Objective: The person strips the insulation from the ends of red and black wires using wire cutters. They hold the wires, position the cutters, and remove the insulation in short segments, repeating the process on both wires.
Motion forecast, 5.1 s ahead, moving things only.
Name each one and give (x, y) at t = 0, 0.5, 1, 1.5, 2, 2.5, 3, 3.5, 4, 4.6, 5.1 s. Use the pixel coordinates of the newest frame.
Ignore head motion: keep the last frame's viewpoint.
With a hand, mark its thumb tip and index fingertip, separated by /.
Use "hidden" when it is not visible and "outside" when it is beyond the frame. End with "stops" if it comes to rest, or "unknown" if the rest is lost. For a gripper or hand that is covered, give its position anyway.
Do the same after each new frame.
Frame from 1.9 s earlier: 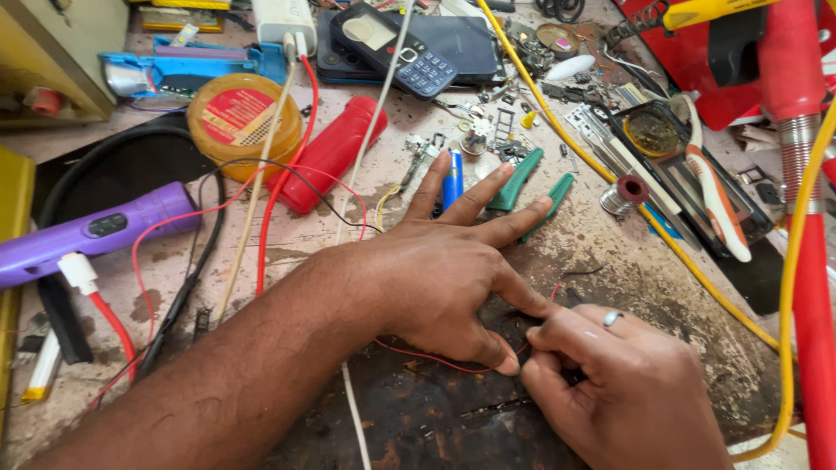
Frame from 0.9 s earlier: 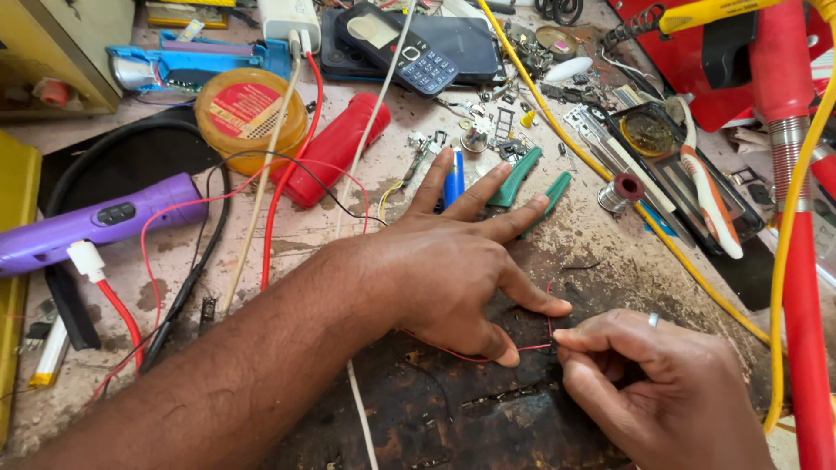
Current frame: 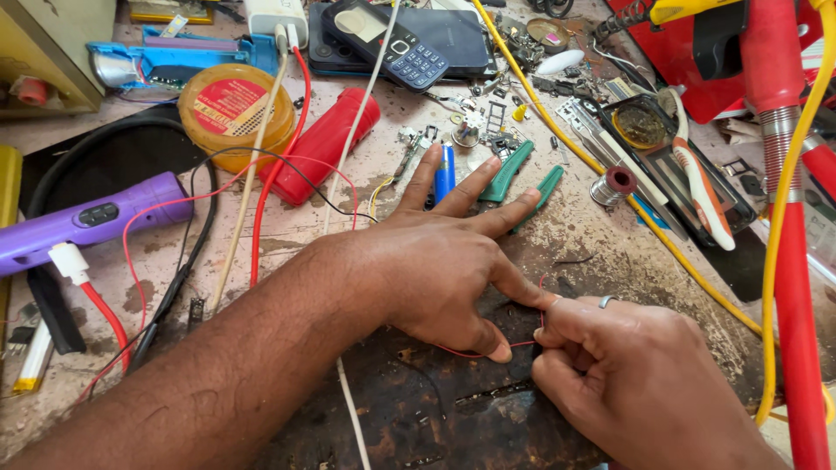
short red wire: (542, 313) (541, 316) (524, 314) (520, 300) (516, 285) (515, 282) (537, 261) (564, 236) (549, 244) (523, 196) (518, 182)
long thin red wire: (455, 352) (441, 348) (433, 339) (445, 335) (413, 350) (421, 321) (432, 363) stops
small metal blade: (551, 332) (563, 326) (575, 293) hidden hidden hidden (608, 289) stops
left hand: (499, 372)/(550, 306) (497, 371)/(563, 307) (457, 366)/(560, 307) (467, 318)/(535, 304) (388, 316)/(425, 304) (413, 227)/(431, 209) (543, 235)/(538, 235) (547, 241)/(546, 238) (526, 249)/(533, 242) (492, 218)/(499, 209) (468, 174)/(470, 180)
right hand: (545, 362)/(558, 344) (573, 348)/(568, 321) (596, 310)/(600, 292) (541, 292)/(524, 272) (544, 294)/(537, 269) (543, 275)/(536, 241) (585, 218)/(585, 222) (566, 262)/(565, 231) (555, 269)/(559, 244) (574, 226)/(545, 168) (553, 220)/(508, 154)

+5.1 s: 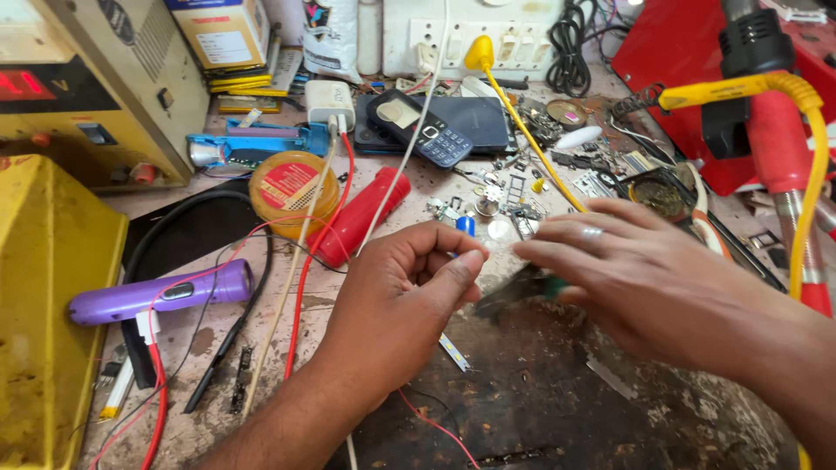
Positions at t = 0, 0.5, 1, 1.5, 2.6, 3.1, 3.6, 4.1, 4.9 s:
green-handled wire cutters: (533, 285) (600, 306) (562, 297) (551, 295) (551, 301) (549, 302) (550, 301) (575, 285) (548, 303)
short red wire: (517, 274) (511, 262) (512, 264) hidden (516, 282) (514, 280) (513, 267) (512, 255) hidden
left hand: (478, 260)/(481, 264) (501, 279)/(504, 274) (495, 280)/(503, 278) (501, 284)/(508, 283) (503, 290)/(508, 285) (499, 289)/(499, 282) (503, 284)/(507, 278) (496, 272)/(504, 270) (499, 278)/(501, 280)
right hand: (561, 301)/(518, 240) (587, 338)/(587, 299) (559, 332)/(557, 244) (570, 334)/(550, 241) (602, 345)/(563, 250) (597, 357)/(551, 253) (596, 352)/(551, 256) (613, 349)/(574, 244) (588, 360)/(555, 262)

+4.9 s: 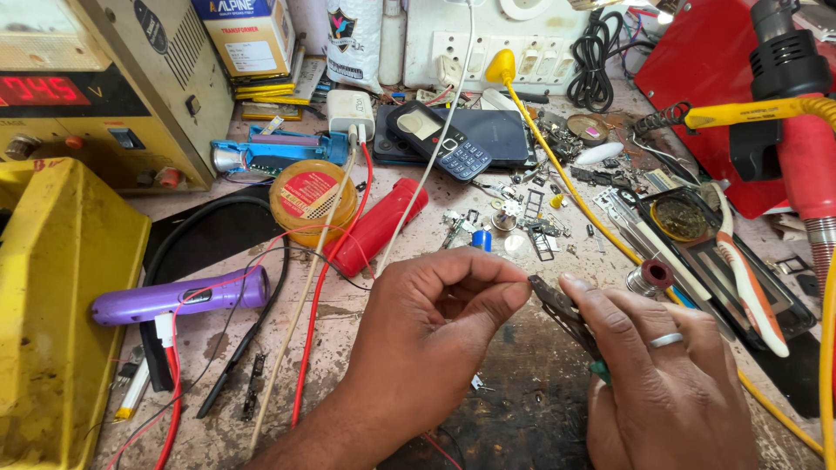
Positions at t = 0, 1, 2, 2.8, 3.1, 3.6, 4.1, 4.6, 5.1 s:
green-handled wire cutters: (572, 322) (666, 314) (665, 328) (654, 330) (625, 332) (653, 330) (675, 319) (628, 328) (588, 323)
short red wire: hidden (561, 323) (567, 334) (536, 353) (524, 360) stops
short black wire: (598, 332) (598, 332) (598, 332) (598, 332) (598, 332) (597, 329) (573, 315) (536, 337) (535, 337)
left hand: (522, 295)/(524, 297) (540, 308)/(534, 295) (546, 311)/(533, 302) (545, 344)/(542, 301) (535, 333)/(532, 307) (535, 323)/(533, 304) (563, 327)/(565, 310) (537, 308)/(546, 299) (535, 305)/(546, 307)
right hand: (611, 381)/(579, 280) (589, 339)/(619, 291) (582, 360)/(613, 302) (625, 363)/(641, 313) (612, 349)/(627, 312) (616, 365)/(636, 317) (606, 352)/(626, 312) (610, 346)/(617, 290) (596, 358)/(606, 265)

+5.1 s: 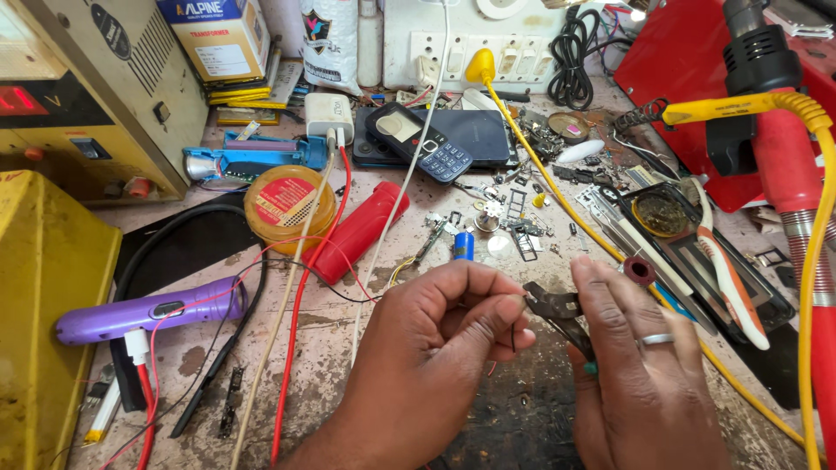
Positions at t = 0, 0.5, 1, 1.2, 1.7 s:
green-handled wire cutters: (566, 321) (558, 323) (556, 331) (554, 331) (573, 353)
left hand: (512, 306)/(523, 307) (505, 302)/(517, 305) (503, 311)/(510, 303) (498, 315)/(505, 307) (495, 310)/(497, 315)
right hand: (575, 356)/(581, 263) (584, 354)/(571, 287) (578, 364)/(581, 306) (575, 370)/(581, 311) (569, 392)/(546, 360)

